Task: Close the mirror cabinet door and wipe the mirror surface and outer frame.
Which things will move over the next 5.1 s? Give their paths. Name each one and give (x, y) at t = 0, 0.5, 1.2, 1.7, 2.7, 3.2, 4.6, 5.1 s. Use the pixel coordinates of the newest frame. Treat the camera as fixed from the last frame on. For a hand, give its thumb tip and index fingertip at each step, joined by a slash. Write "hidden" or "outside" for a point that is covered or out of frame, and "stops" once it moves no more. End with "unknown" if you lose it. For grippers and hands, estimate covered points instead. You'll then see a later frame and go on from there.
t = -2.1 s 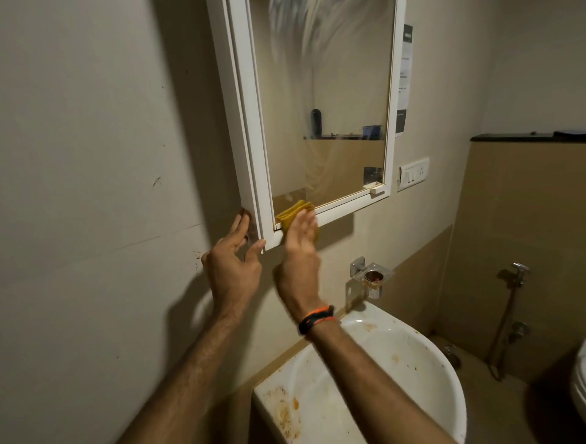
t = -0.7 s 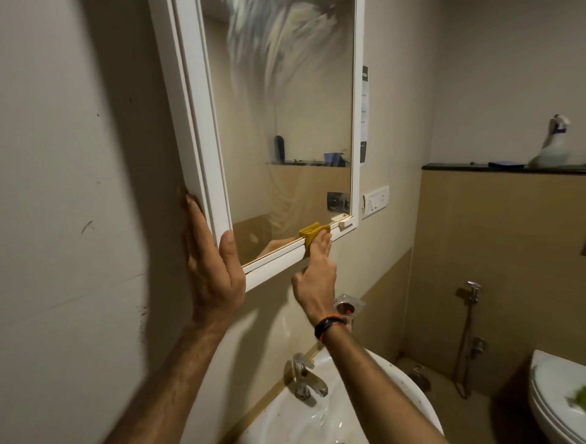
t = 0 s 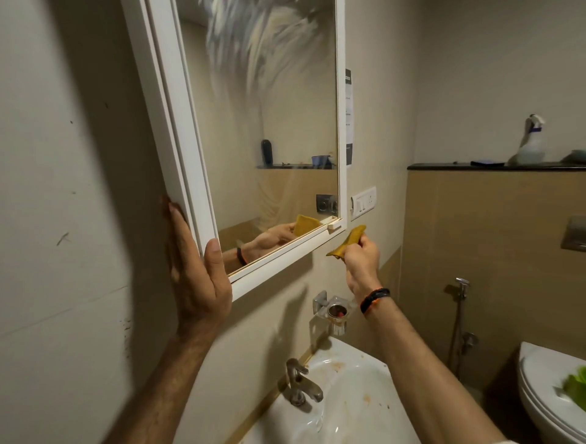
folded yellow sponge cloth: (349, 242) (343, 221) (345, 224) (342, 190) (341, 162) (338, 122) (336, 24) (337, 56)
left hand: (208, 239)/(170, 210) (209, 239)/(172, 211) (209, 240)/(170, 211) (207, 190)/(159, 152) (207, 187)/(157, 147) (208, 169)/(154, 126) (192, 43)/outside outside
right hand: (349, 251)/(352, 232) (335, 238)/(339, 216) (344, 236)/(344, 215) (342, 212)/(349, 178) (337, 188)/(347, 149) (335, 152)/(347, 110) (335, 64)/(347, 8) (338, 91)/(347, 38)

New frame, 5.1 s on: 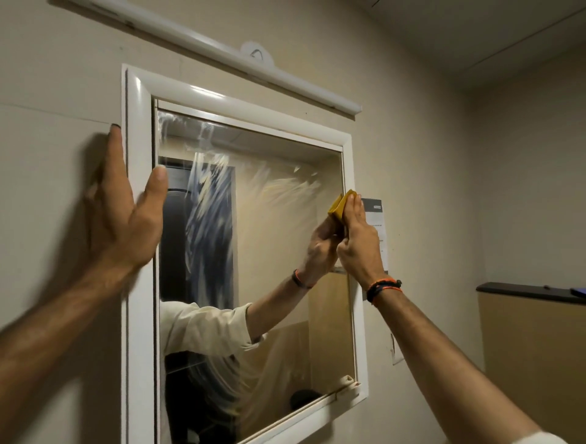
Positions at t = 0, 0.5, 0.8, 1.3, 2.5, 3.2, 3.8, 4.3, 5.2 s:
folded yellow sponge cloth: (345, 206) (342, 161) (342, 142) (340, 167) (325, 154) (276, 142) (187, 123) (332, 158) (189, 132)
right hand: (348, 237)/(354, 191) (343, 192)/(349, 148) (345, 174)/(350, 129) (346, 197)/(349, 154) (324, 155)/(325, 142) (256, 150)/(272, 117) (168, 141)/(177, 98) (322, 161)/(334, 140) (158, 143)/(174, 98)

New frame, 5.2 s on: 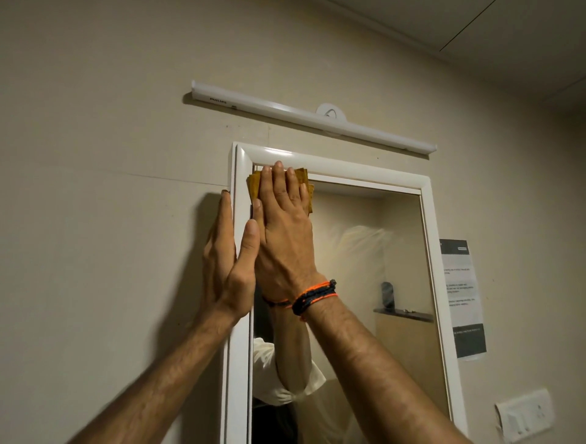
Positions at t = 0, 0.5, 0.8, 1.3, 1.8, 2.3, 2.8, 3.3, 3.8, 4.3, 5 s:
folded yellow sponge cloth: (281, 189) (315, 218) (402, 221) (412, 241) (290, 238) (284, 250) (415, 256) (402, 275) (278, 275) (286, 298) (423, 300)
left hand: (251, 222)/(229, 190) (250, 244)/(227, 209) (249, 243)/(228, 210) (249, 253)/(225, 218) (250, 251)/(225, 217) (248, 268)/(225, 232) (247, 270)/(226, 234) (247, 289)/(225, 250) (245, 288)/(224, 250) (242, 317)/(224, 276) (245, 329)/(224, 286)
right hand: (257, 201)/(270, 163) (297, 237)/(308, 201) (393, 229)/(403, 205) (402, 248)/(412, 222) (263, 255)/(279, 216) (263, 275)/(275, 234) (404, 263)/(414, 236) (386, 285)/(400, 255) (249, 298)/(268, 256) (266, 325)/(278, 281) (412, 311)/(422, 281)

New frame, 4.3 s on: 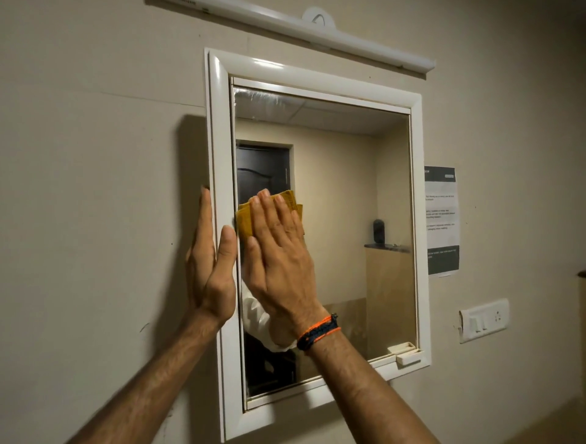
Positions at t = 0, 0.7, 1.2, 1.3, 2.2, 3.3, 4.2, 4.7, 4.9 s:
folded yellow sponge cloth: (269, 214) (401, 217) (320, 227) (284, 229) (351, 247) (289, 273) (375, 283) (400, 297) (358, 305)
left hand: (226, 226)/(207, 193) (230, 238)/(208, 202) (230, 240)/(208, 205) (229, 238)/(208, 205) (230, 263)/(210, 226) (233, 263)/(210, 229) (232, 297)/(211, 258) stops
right hand: (252, 238)/(261, 198) (390, 227)/(403, 201) (297, 242)/(314, 207) (262, 249)/(277, 209) (338, 262)/(351, 229) (264, 292)/(281, 254) (363, 295)/(378, 265) (387, 309)/(405, 282) (341, 318)/(361, 286)

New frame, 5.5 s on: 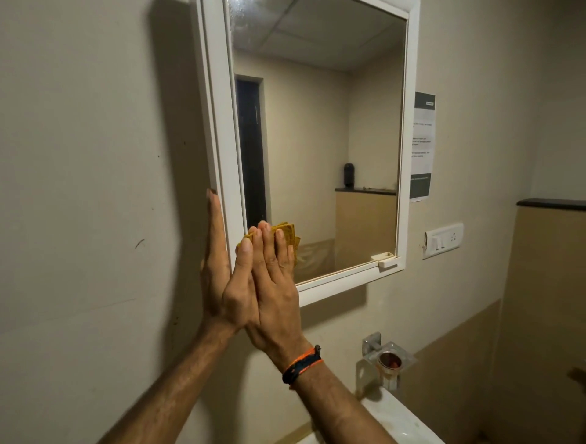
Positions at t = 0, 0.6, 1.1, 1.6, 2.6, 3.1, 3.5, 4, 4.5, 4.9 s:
folded yellow sponge cloth: (272, 241) (389, 222) (278, 261) (342, 236) (307, 260) (314, 257) (383, 229) (264, 236) (378, 188) (266, 164)
left hand: (241, 238)/(216, 199) (244, 237)/(217, 199) (242, 240)/(216, 200) (244, 238)/(217, 199) (245, 237)/(216, 199) (244, 236)/(216, 198) (237, 224)/(210, 188) (235, 216)/(213, 180) (232, 174)/(207, 140) (226, 132)/(201, 99)
right hand: (243, 270)/(259, 231) (383, 223)/(400, 211) (255, 275)/(278, 240) (334, 244)/(356, 224) (278, 288)/(319, 241) (303, 291)/(316, 252) (375, 244)/(380, 223) (246, 264)/(250, 235) (369, 209)/(387, 172) (253, 194)/(251, 165)

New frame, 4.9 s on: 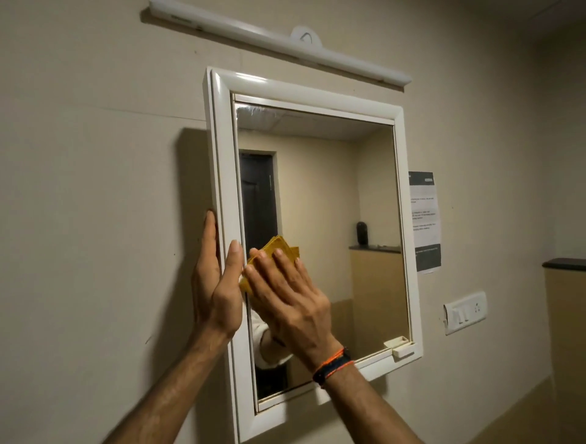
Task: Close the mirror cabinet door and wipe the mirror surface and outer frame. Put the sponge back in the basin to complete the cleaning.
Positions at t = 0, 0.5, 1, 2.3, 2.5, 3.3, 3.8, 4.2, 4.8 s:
folded yellow sponge cloth: (270, 262) (380, 202) (276, 166) (386, 137) (369, 145) (242, 263) (250, 417) outside outside
left hand: (232, 242)/(212, 211) (234, 200)/(209, 173) (232, 159)/(207, 131) (225, 133)/(206, 109) (225, 142)/(206, 118) (197, 271)/(218, 259) (202, 400)/(226, 390) (205, 439)/(231, 434) outside
right hand: (258, 290)/(256, 265) (378, 220)/(386, 183) (265, 190)/(265, 162) (386, 154)/(386, 119) (361, 164)/(367, 127) (246, 294)/(219, 263) outside/(233, 419) outside outside

